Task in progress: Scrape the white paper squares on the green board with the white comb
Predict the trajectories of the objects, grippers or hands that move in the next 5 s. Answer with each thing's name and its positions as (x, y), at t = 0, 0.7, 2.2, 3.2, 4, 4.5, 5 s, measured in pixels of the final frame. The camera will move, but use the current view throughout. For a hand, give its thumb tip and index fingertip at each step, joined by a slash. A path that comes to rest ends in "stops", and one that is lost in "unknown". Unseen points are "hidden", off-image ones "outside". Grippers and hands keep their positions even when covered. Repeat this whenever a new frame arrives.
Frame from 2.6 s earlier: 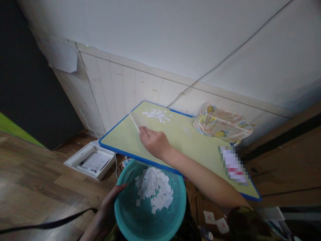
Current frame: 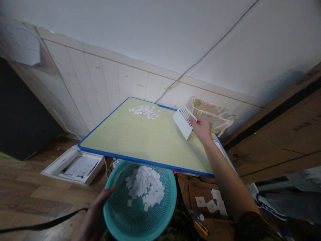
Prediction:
white comb: (184, 122) (176, 123) (182, 116) (187, 115) (180, 119) (167, 116) (168, 117)
right hand: (192, 118)/(189, 122) (183, 120)/(181, 125) (190, 114)/(186, 115) (196, 113)/(193, 116) (184, 118)/(183, 122) (174, 114)/(171, 114) (173, 112)/(172, 114)

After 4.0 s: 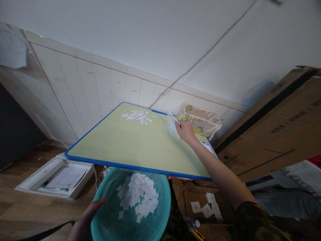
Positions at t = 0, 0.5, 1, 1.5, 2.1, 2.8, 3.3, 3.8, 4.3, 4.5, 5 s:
white comb: (173, 125) (160, 122) (162, 122) (159, 124) (160, 128) (167, 128) (169, 129) (173, 130) (180, 131) stops
small cluster of white paper squares: hidden hidden hidden (143, 128) (148, 133) stops
left hand: (111, 204)/(112, 189) (112, 203)/(112, 188) (110, 200)/(112, 189) stops
right hand: (177, 123)/(176, 127) (167, 119)/(164, 119) (166, 118)/(165, 119) (165, 121)/(164, 122) (168, 124)/(167, 126) (175, 125)/(173, 125) (175, 124)/(175, 126) (178, 125)/(178, 127) (185, 125)/(185, 127) stops

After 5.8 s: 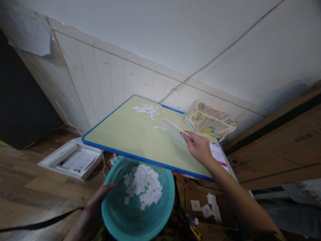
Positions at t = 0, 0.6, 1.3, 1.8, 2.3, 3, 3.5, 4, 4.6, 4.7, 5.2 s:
white comb: (176, 132) (173, 133) (177, 156) (175, 166) (168, 160) (188, 141) (194, 132) (169, 128) (179, 145) (172, 154) (189, 130)
small cluster of white paper squares: (159, 128) (159, 130) (154, 149) (148, 159) hidden hidden hidden hidden hidden hidden hidden
right hand: (185, 137)/(182, 133) (186, 139)/(183, 135) (192, 160)/(185, 157) (194, 171)/(187, 169) (184, 165)/(176, 161) (200, 148)/(197, 144) (206, 139)/(204, 135) (181, 135)/(177, 131) (190, 154)/(186, 147) (188, 164)/(182, 156) (196, 136)/(194, 132)

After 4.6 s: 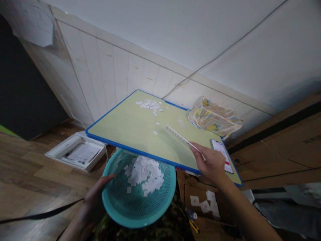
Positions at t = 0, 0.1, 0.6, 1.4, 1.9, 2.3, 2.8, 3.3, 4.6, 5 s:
white comb: (182, 141) (174, 149) (192, 126) (194, 131) (175, 126) (173, 133) (177, 149) (180, 155) (182, 165) (182, 152)
white paper square: (155, 133) (155, 133) (155, 133) (155, 133) (155, 133) (155, 133) (155, 141) (155, 145) hidden hidden
white paper square: (157, 123) (157, 123) (157, 123) (157, 123) (157, 123) (157, 126) (155, 139) (154, 142) hidden hidden
left hand: (117, 177)/(121, 169) (118, 177)/(122, 169) (120, 177)/(125, 169) (121, 177)/(123, 169) (120, 177)/(123, 168) (118, 177)/(122, 169) (118, 177)/(123, 171) (117, 178)/(121, 169) (119, 177)/(122, 175) (119, 187)/(121, 180)
right hand: (193, 151)/(189, 143) (191, 160)/(185, 152) (199, 133)/(197, 129) (202, 137)/(200, 133) (187, 134)/(183, 130) (186, 139)/(181, 136) (191, 156)/(185, 151) (194, 161)/(187, 156) (202, 174)/(193, 169) (202, 163)/(197, 157)

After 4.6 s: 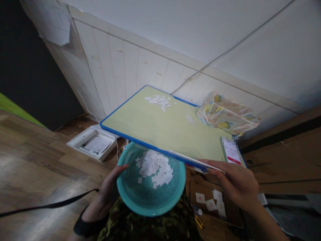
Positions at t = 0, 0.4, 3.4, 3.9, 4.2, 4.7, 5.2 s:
white comb: (191, 161) (191, 148) (190, 100) (187, 101) (187, 101) (186, 102) (181, 102)
teal plastic basket: (151, 177) (153, 178) (150, 179) (152, 181) (152, 180) (155, 180) (157, 182)
left hand: (130, 167)/(133, 166) (129, 176)/(131, 170) (131, 178)/(137, 169) (135, 180)/(138, 175) (135, 180)/(134, 180) (139, 177)/(139, 180) (139, 177)/(138, 179)
right hand: (212, 171)/(202, 165) (212, 160)/(206, 154) (194, 102)/(194, 105) (192, 102)/(192, 105) (192, 103)/(192, 106) (191, 103)/(191, 107) (187, 105)/(187, 109)

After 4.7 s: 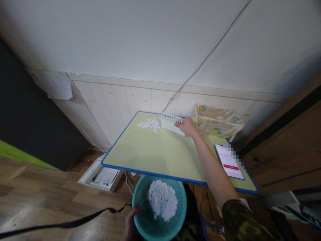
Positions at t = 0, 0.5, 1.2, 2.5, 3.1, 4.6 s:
white comb: (172, 123) (167, 125) (170, 130) (174, 129) (174, 131) (173, 132)
left hand: (144, 207)/(144, 209) (144, 206)/(144, 209) (143, 205)/(144, 205) (143, 205)/(146, 203) (143, 205)/(144, 204) (142, 204)/(143, 209)
right hand: (176, 124)/(178, 125) (172, 127)/(174, 129) (175, 130)/(176, 131) (179, 128)/(179, 128) (179, 130)/(178, 130) (178, 131)/(179, 131)

